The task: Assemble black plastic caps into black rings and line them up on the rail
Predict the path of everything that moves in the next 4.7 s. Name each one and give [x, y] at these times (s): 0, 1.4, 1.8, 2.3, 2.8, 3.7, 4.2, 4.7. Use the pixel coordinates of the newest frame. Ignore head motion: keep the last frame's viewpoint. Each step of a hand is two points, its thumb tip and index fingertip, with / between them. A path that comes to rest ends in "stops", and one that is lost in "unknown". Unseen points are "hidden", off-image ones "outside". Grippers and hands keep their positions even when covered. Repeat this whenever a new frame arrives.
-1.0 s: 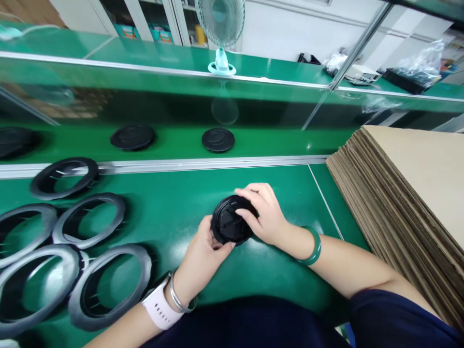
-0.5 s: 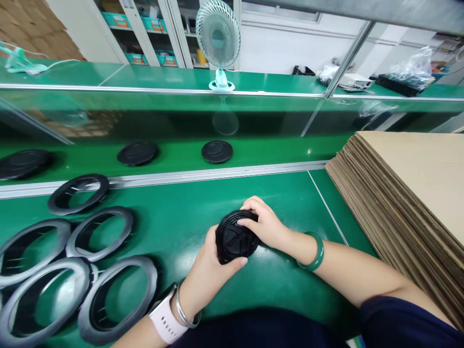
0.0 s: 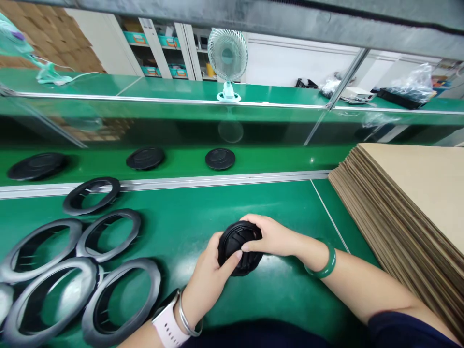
black plastic ring: [240, 248] [261, 186] [267, 164] [260, 163] stops
black plastic cap: [241, 249] [260, 185] [267, 163] [260, 163] stops
black plastic ring: [92, 195] [92, 195] [92, 195] [92, 195] [92, 195] [92, 199] [144, 226] [151, 221]
black plastic ring: [109, 235] [109, 235] [109, 235] [109, 235] [109, 235] [122, 229] [223, 204] [241, 201]
black plastic ring: [41, 250] [41, 250] [41, 250] [41, 250] [41, 250] [32, 261] [183, 250] [219, 244]
black plastic ring: [49, 302] [49, 302] [49, 302] [49, 302] [51, 299] [264, 253] stops
black plastic ring: [3, 304] [3, 304] [3, 304] [3, 304] [3, 304] [3, 304] [3, 304] [30, 293]
black plastic ring: hidden outside outside outside outside [174, 304] stops
left hand: [238, 250]/[234, 238] [240, 253]/[236, 235] [244, 263]/[242, 241] [252, 279]/[251, 253] outside/[68, 311] [128, 220]/[114, 202] [121, 259]/[122, 224] unknown
right hand: [243, 251]/[237, 229] [273, 173]/[275, 172] [265, 178]/[265, 165] [251, 195]/[249, 179] [252, 204]/[254, 187] [258, 198]/[255, 190] [259, 196]/[256, 189] [255, 201]/[253, 188]

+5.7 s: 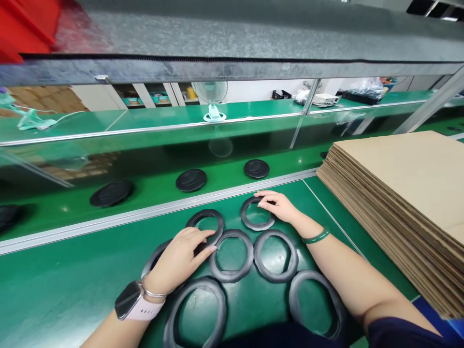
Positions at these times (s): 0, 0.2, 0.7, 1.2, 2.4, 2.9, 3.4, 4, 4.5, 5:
black plastic ring: [204, 228] [207, 228] [200, 220] [227, 237] hidden hidden hidden [221, 234] stops
black plastic cap: hidden hidden [324, 155] [324, 155] [320, 157] [307, 158] [295, 159] [225, 224] [228, 226] [228, 229]
left hand: [215, 247]/[215, 233] [216, 249]/[216, 236] [183, 223]/[192, 221] [205, 232]/[214, 235] unknown
right hand: [259, 203]/[259, 207] [254, 197]/[256, 202] [261, 197]/[261, 200] [261, 200]/[260, 202] [299, 155]/[298, 151] [301, 156]/[306, 156] [296, 157]/[297, 159] [230, 230]/[228, 228] [230, 234]/[229, 233] [230, 236]/[231, 240]

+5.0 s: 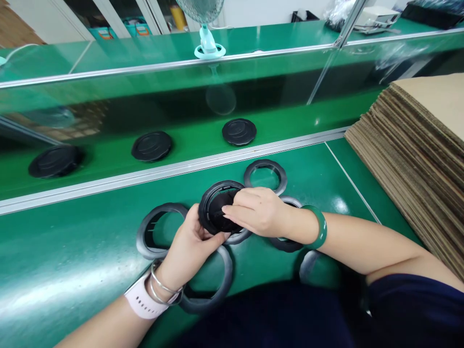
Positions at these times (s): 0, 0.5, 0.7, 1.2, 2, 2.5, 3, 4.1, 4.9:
black plastic ring: [223, 208] [222, 208] [223, 208] [223, 210] [225, 220] [224, 221] [223, 219] [285, 124] [271, 123]
black plastic cap: [225, 210] [220, 210] [221, 210] [222, 211] [223, 224] [223, 224] [224, 223] [285, 124] [271, 123]
left hand: [230, 231]/[216, 206] [229, 231]/[215, 208] [229, 232]/[216, 210] [228, 232]/[215, 212] [231, 245]/[210, 208] [218, 226]/[210, 209] [214, 224]/[205, 205] outside outside
right hand: [229, 213]/[231, 215] [228, 212]/[230, 214] [227, 214]/[229, 214] [229, 210]/[222, 208] [230, 199]/[229, 195] [225, 214]/[227, 200] [227, 215]/[227, 194] [286, 138]/[285, 121] [305, 167]/[302, 159]

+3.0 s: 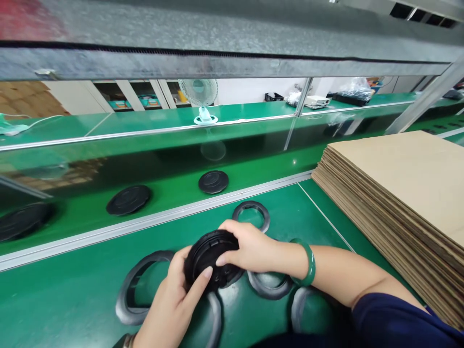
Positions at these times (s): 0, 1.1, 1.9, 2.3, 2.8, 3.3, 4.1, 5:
black plastic ring: [214, 261] [265, 172] [245, 178] stops
black plastic ring: [149, 287] [149, 287] [149, 287] [154, 286] [157, 230] [184, 240] [157, 246] [174, 246]
black plastic cap: [215, 263] [265, 171] [245, 178] stops
left hand: [206, 267]/[197, 249] outside unknown
right hand: [218, 257]/[218, 235] [268, 181]/[266, 168] [284, 205]/[281, 198] [293, 207]/[289, 199] [289, 190]/[285, 188] [281, 186]/[279, 185] [278, 188]/[275, 188] [277, 189]/[274, 188]

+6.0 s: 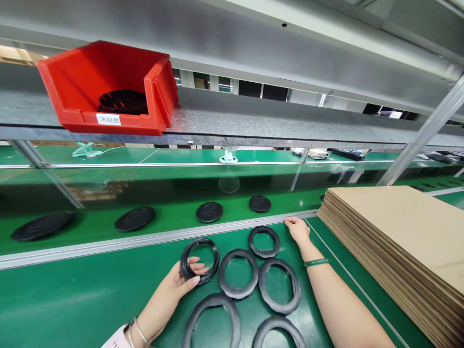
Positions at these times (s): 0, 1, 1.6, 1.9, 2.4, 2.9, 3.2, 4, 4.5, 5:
black plastic cap: hidden [321, 198] [321, 198] [321, 198] [321, 198] [294, 201] [291, 202] [182, 254] [183, 257] [189, 254]
right hand: [287, 221]/[284, 221] [287, 221]/[284, 221] [287, 220]/[285, 220] [297, 207]/[296, 202] [303, 199]/[306, 198] [298, 201]/[296, 198] [295, 204]/[291, 202] [202, 256]/[205, 256] [200, 263]/[203, 262] [198, 264]/[199, 262]

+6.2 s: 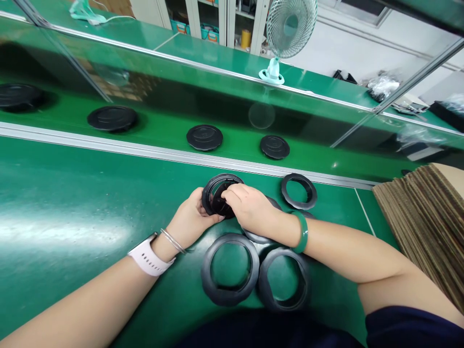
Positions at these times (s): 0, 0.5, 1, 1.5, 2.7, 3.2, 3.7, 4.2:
left hand: [226, 217]/[215, 197] [226, 217]/[216, 198] [221, 215]/[210, 202] [223, 215]/[214, 197] [224, 214]/[214, 198] [225, 215]/[215, 198] [226, 215]/[215, 192] [223, 209]/[213, 188]
right hand: [229, 202]/[224, 202] [227, 201]/[218, 189] [227, 202]/[211, 195] [228, 202]/[212, 199] [220, 201]/[221, 197] [228, 200]/[219, 188] [228, 191]/[221, 181] [225, 184]/[230, 181]

